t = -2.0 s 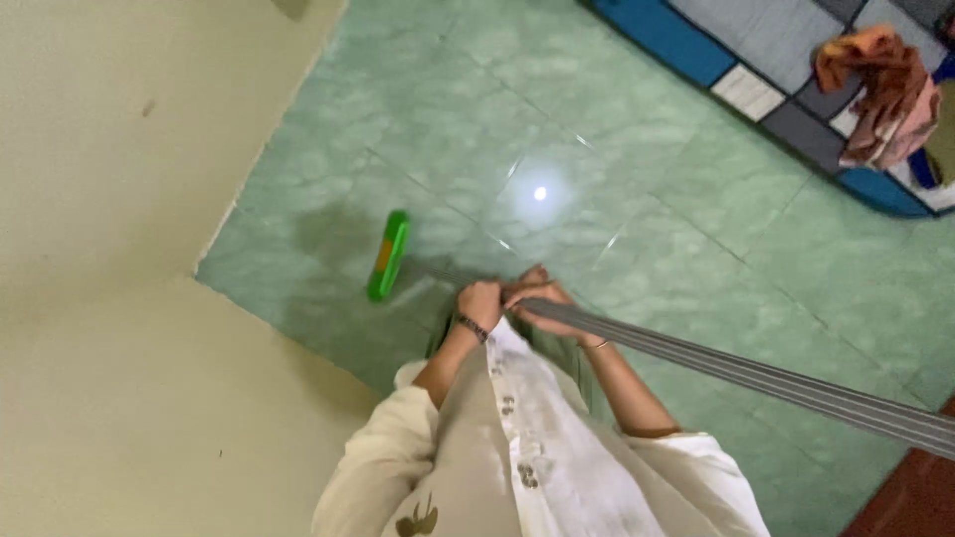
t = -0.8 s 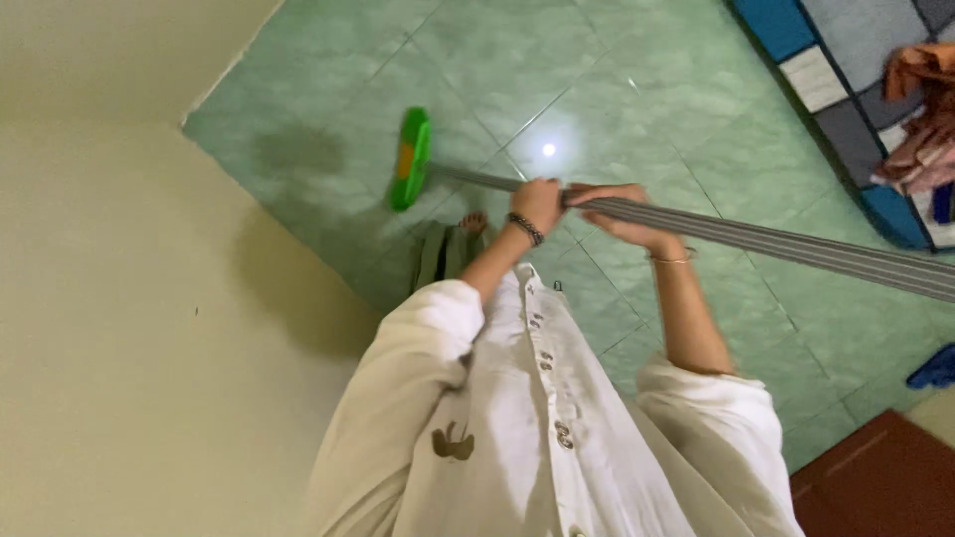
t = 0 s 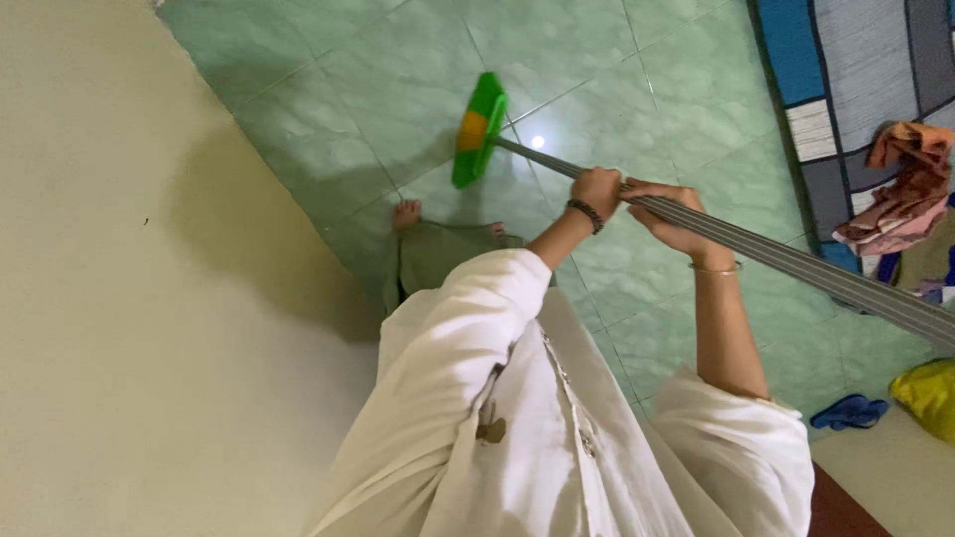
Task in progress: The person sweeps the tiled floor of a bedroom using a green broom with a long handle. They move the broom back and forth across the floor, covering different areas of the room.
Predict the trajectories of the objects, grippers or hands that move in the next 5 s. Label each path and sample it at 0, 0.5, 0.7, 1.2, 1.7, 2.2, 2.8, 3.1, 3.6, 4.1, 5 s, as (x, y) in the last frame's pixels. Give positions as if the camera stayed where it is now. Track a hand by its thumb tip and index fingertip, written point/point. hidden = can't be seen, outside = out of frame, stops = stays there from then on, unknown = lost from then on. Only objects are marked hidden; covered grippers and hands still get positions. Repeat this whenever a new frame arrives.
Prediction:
green broom with long grey handle: (639, 200) (572, 165) (450, 135) (560, 133) (550, 40) (487, 55) (615, 4) outside outside (614, 0) (671, 10)
left hand: (615, 190)/(611, 190) (554, 161)/(556, 165) (433, 133)/(432, 131) (548, 128)/(548, 134) (519, 43)/(519, 53) (462, 61)/(439, 27) (584, 23)/(578, 33) outside outside outside/(589, 16) (645, 46)/(644, 40)
right hand: (632, 206)/(621, 197) (558, 179)/(550, 172) (417, 137)/(408, 131) (516, 115)/(511, 110) (531, 21)/(520, 6) (466, 24)/(472, 16) outside outside outside outside outside

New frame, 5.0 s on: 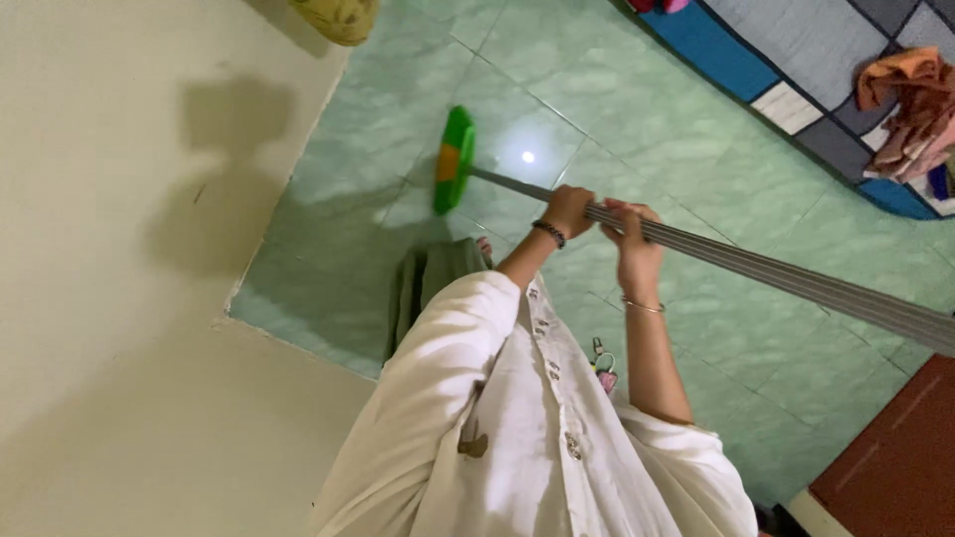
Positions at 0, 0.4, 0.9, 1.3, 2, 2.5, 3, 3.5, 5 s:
green broom with long grey handle: (603, 215) (586, 197) (588, 195) (674, 210) (621, 180) (649, 183) (747, 219) (813, 245) (842, 187)
left hand: (595, 212)/(591, 209) (567, 198)/(566, 192) (537, 180)/(537, 175) (637, 201)/(629, 202) (575, 174)/(577, 173) (588, 173)/(588, 166) (672, 210)/(674, 210) (729, 242)/(724, 233) (747, 186)/(733, 182)
right hand: (621, 207)/(620, 212) (610, 190)/(607, 197) (675, 199)/(662, 226) (822, 261)/(796, 283) (726, 187)/(706, 210) (778, 220)/(763, 237) (890, 229)/(871, 254) outside outside

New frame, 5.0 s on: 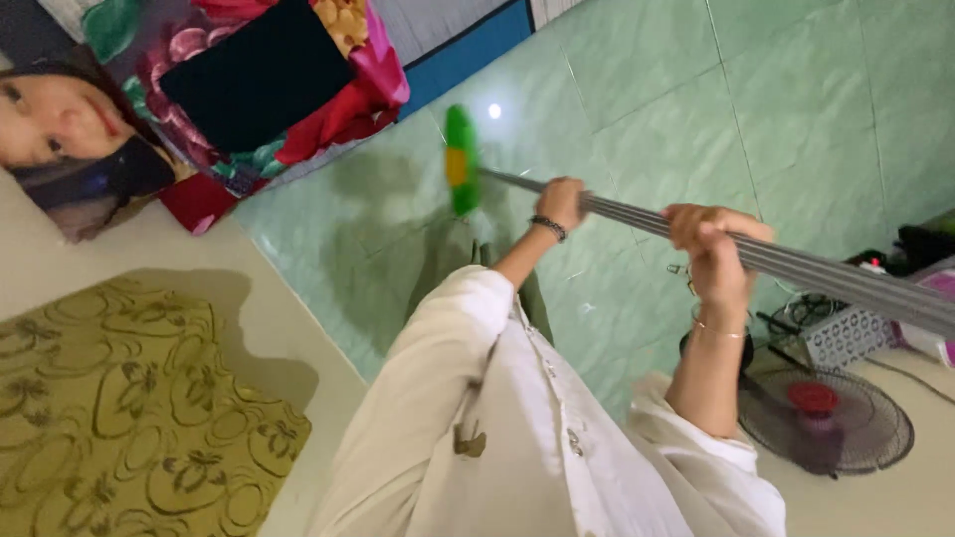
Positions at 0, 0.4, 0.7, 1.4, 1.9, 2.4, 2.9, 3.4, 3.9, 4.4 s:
green broom with long grey handle: (624, 213) (683, 210) (596, 176) (784, 144) (810, 154) (789, 98) (840, 73) (791, 97) (726, 123) (654, 156)
left hand: (591, 194)/(580, 202) (643, 205)/(640, 208) (547, 182)/(547, 176) (714, 151)/(710, 153) (740, 165)/(736, 154) (703, 108)/(703, 105) (759, 99)/(743, 102) (715, 106)/(711, 104) (670, 107)/(660, 112) (625, 125)/(621, 123)
right hand: (699, 219)/(696, 257) (831, 247)/(826, 257) (689, 160)/(689, 185) outside outside outside outside outside/(930, 118) (798, 37)/(785, 55) (688, 84)/(674, 94)

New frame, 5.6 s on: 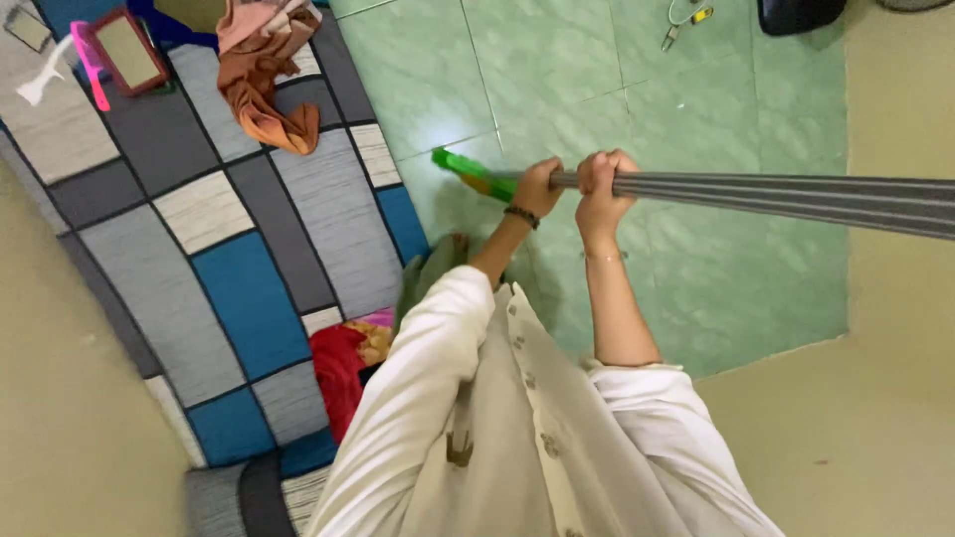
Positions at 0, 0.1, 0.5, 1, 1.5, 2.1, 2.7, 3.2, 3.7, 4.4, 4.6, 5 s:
green broom with long grey handle: (570, 179) (579, 165) (629, 169) (597, 117) (598, 163) (585, 231) (616, 142) (623, 95) (559, 90) (549, 32) (534, 27) (543, 28)
left hand: (564, 184)/(560, 176) (571, 166)/(567, 161) (620, 175)/(610, 165) (582, 145)/(580, 128) (580, 172)/(592, 174) (574, 225)/(575, 227) (585, 132)/(587, 134) (584, 72)/(584, 76) (537, 63)/(539, 67) (519, 34)/(518, 39) (502, 31)/(503, 29) (516, 15)/(520, 19)
right hand: (605, 151)/(603, 180) (613, 138)/(612, 169) (680, 141)/(684, 167) (578, 106)/(578, 115) (606, 123)/(607, 137) (607, 222)/(597, 219) (603, 105)/(601, 104) (611, 50)/(612, 52) (545, 57)/(540, 58) outside outside outside

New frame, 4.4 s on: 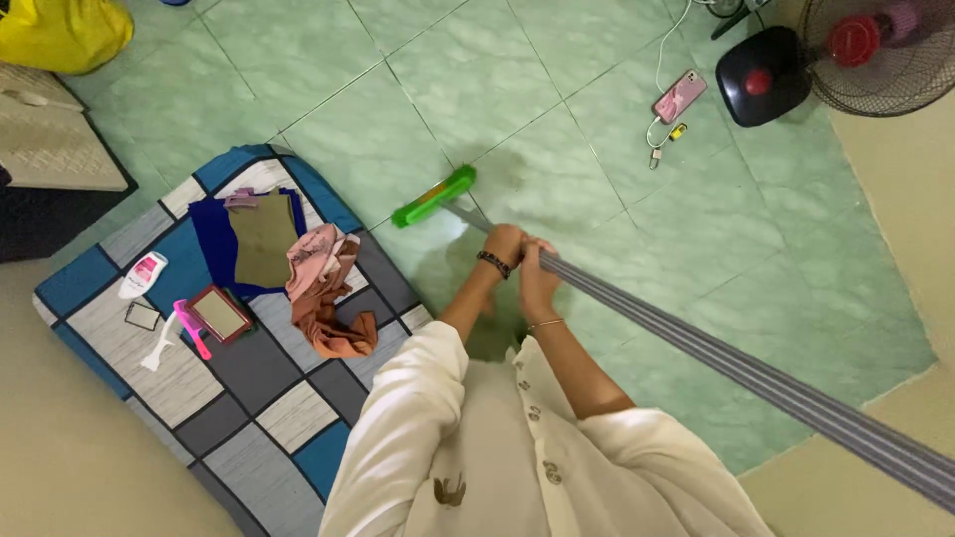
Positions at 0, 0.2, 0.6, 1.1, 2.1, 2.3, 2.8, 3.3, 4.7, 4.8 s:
green broom with long grey handle: (549, 261) (534, 248) (542, 246) (562, 207) (493, 87) (467, 81) (392, 53) (366, 2) (323, 1) outside
left hand: (521, 245)/(521, 247) (505, 237)/(505, 234) (513, 219)/(517, 220) (531, 182)/(530, 184) (470, 103)/(469, 99) (465, 103)/(461, 90) (397, 93)/(401, 90) (389, 48)/(387, 49) (354, 53)/(356, 65) (345, 27)/(349, 39)
right hand: (527, 238)/(520, 239) (509, 214)/(500, 218) (529, 216)/(521, 213) (540, 167)/(535, 169) (450, 76)/(449, 79) (427, 73)/(423, 75) (344, 58)/(339, 61) (317, 3)/(315, 11) (277, 6)/(285, 8) outside

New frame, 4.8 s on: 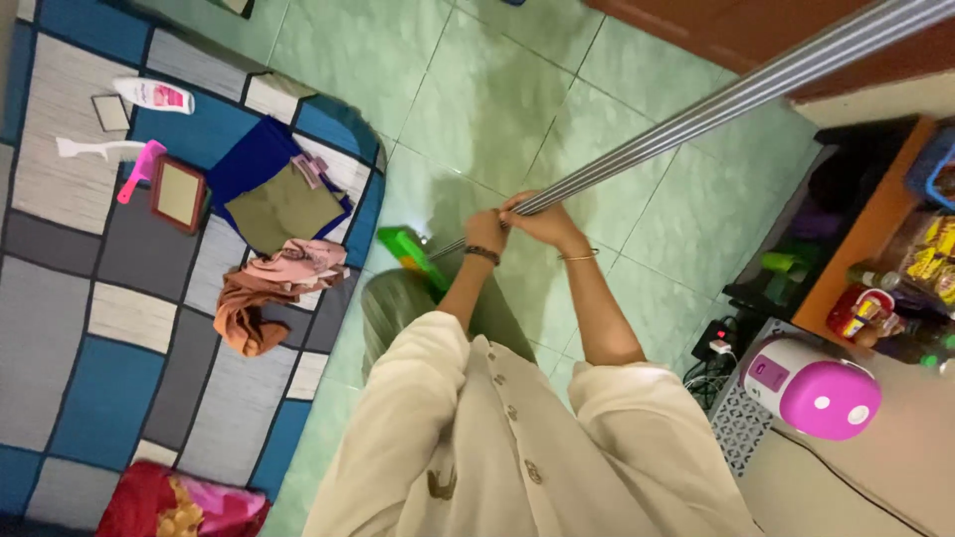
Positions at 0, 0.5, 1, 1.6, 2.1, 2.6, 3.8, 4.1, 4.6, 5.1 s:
green broom with long grey handle: (528, 206) (522, 172) (518, 136) (513, 139) (629, 41) (592, 34) outside outside outside outside
left hand: (506, 219)/(499, 221) (503, 187)/(500, 190) (504, 142)/(511, 144) (491, 157)/(490, 159) (610, 57)/(605, 64) (564, 58)/(562, 61) (524, 1)/outside outside outside outside
right hand: (498, 223)/(502, 215) (493, 173)/(500, 178) (497, 125)/(498, 129) (480, 130)/(479, 131) (598, 22)/(597, 30) (554, 14)/(563, 21) outside outside outside outside

